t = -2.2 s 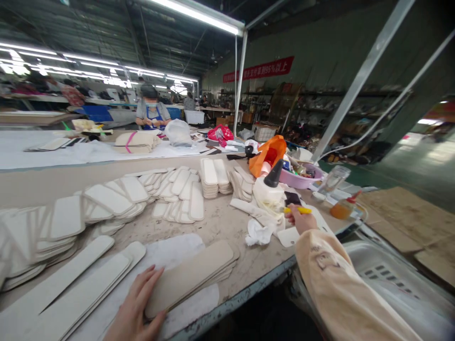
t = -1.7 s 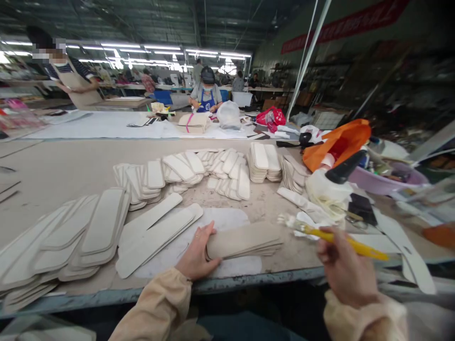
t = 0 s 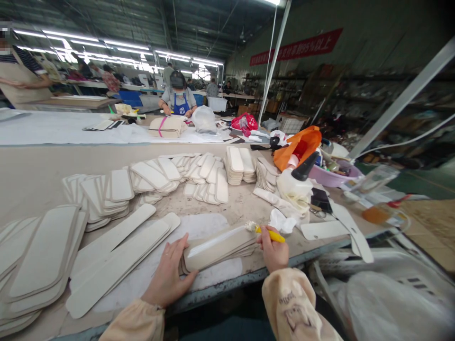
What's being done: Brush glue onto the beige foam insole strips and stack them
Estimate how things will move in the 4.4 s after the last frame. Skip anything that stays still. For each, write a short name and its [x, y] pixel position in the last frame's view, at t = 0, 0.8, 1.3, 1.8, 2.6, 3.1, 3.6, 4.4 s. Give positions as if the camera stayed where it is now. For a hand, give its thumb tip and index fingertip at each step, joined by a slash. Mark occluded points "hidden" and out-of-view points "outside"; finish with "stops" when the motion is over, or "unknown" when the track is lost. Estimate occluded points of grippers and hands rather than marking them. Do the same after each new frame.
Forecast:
yellow glue brush: [267, 232] [241, 251] [254, 245] [252, 243] [258, 240] [262, 241] [259, 253] [237, 259]
left hand: [194, 267]/[189, 235] [194, 269]/[191, 237] [201, 269]/[197, 238] [203, 258]/[204, 234] [201, 259]/[204, 236] [198, 261]/[202, 237] [197, 263]/[201, 237] [194, 274]/[195, 239]
right hand: [263, 227]/[261, 230] [237, 245]/[234, 248] [251, 238]/[248, 242] [251, 236]/[246, 242] [254, 238]/[250, 233] [258, 241]/[254, 237] [252, 252]/[248, 247] [234, 257]/[229, 256]

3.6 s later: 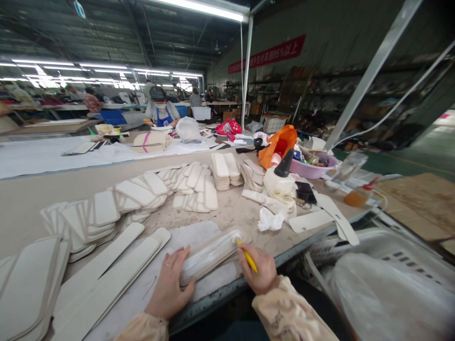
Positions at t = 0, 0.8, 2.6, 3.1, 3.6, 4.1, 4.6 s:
yellow glue brush: [247, 255] [225, 265] [255, 243] [255, 245] [255, 248] [254, 238] [260, 237]
white foam strip: hidden hidden hidden hidden hidden [194, 249] [224, 233]
white foam strip: [110, 287] [110, 287] [110, 287] [110, 287] [106, 284] [169, 267] [96, 238]
left hand: [189, 276]/[190, 248] [187, 288]/[184, 252] [188, 296]/[181, 252] [97, 325]/[102, 298] outside/[85, 323] [131, 280]/[136, 275] [74, 272]/[80, 273]
right hand: [240, 255]/[237, 250] [222, 263]/[217, 263] [248, 239]/[249, 239] unknown

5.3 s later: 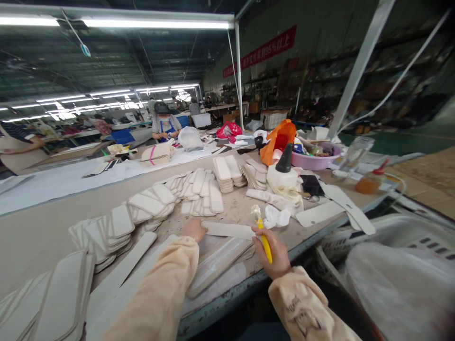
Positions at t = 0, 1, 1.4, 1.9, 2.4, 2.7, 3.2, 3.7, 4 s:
yellow glue brush: [262, 235] [265, 229] [255, 226] [250, 227] [249, 227] [249, 227] [249, 225] [222, 254] [232, 247]
white foam strip: [227, 230] [221, 256] [216, 260] stops
left hand: [205, 229]/[203, 226] [200, 270]/[194, 256] [188, 276]/[186, 285] [192, 275]/[189, 288] [191, 276]/[186, 280] [191, 277]/[187, 273] [191, 276]/[188, 274] [193, 274]/[187, 270] [193, 274]/[187, 270]
right hand: [256, 239]/[256, 234] [254, 235]/[262, 229] [246, 232]/[250, 226] [245, 230]/[245, 226] [244, 230]/[244, 226] [244, 231]/[244, 227] [243, 233]/[244, 227] [217, 269]/[217, 262] [227, 262]/[227, 254]

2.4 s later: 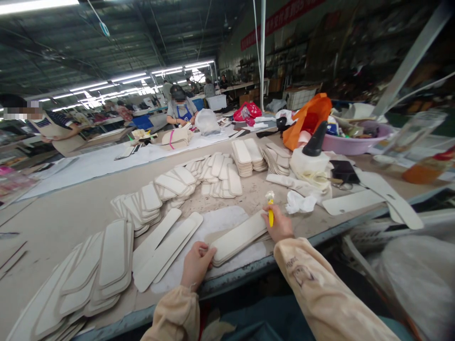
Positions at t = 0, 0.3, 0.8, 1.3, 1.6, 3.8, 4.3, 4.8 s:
yellow glue brush: [270, 210] [270, 211] [269, 209] [244, 233] [252, 228] [275, 216] stops
beige insole strip: [240, 241] [240, 241] [240, 241] [240, 241] [240, 241] [269, 273] [266, 278] [271, 276]
white foam strip: [239, 237] [238, 238] [238, 238] [239, 238] [238, 238] [267, 272] [265, 278] [269, 276]
right hand: [265, 213]/[266, 209] [265, 214]/[265, 210] [263, 216]/[264, 210] [239, 245]/[239, 239] [248, 240]/[248, 233] [263, 222]/[274, 221] [266, 221]/[275, 221] [267, 221]/[277, 220]

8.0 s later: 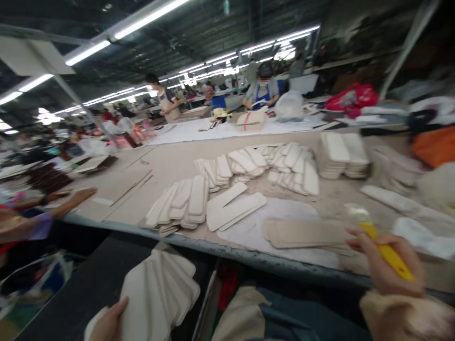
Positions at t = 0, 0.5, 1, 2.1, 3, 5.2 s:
yellow glue brush: hidden [386, 245] [367, 236] outside outside [355, 228]
beige insole strip: [311, 233] [311, 233] [311, 233] [327, 223] [327, 228] [313, 227]

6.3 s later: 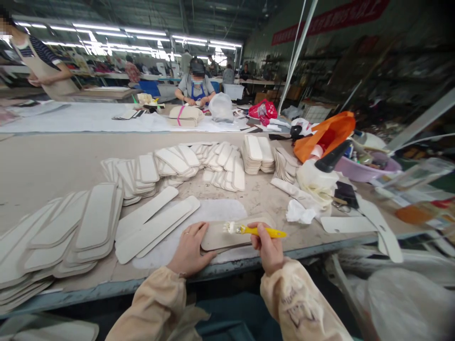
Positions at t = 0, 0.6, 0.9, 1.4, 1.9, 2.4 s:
yellow glue brush: [257, 231] [238, 234] [266, 224] [233, 242] [270, 226] [260, 235]
right hand: [260, 224]/[249, 227] [235, 229]/[232, 232] [264, 217]/[261, 221] [232, 236]/[228, 241] [267, 220]/[265, 227] [255, 232]/[254, 230]

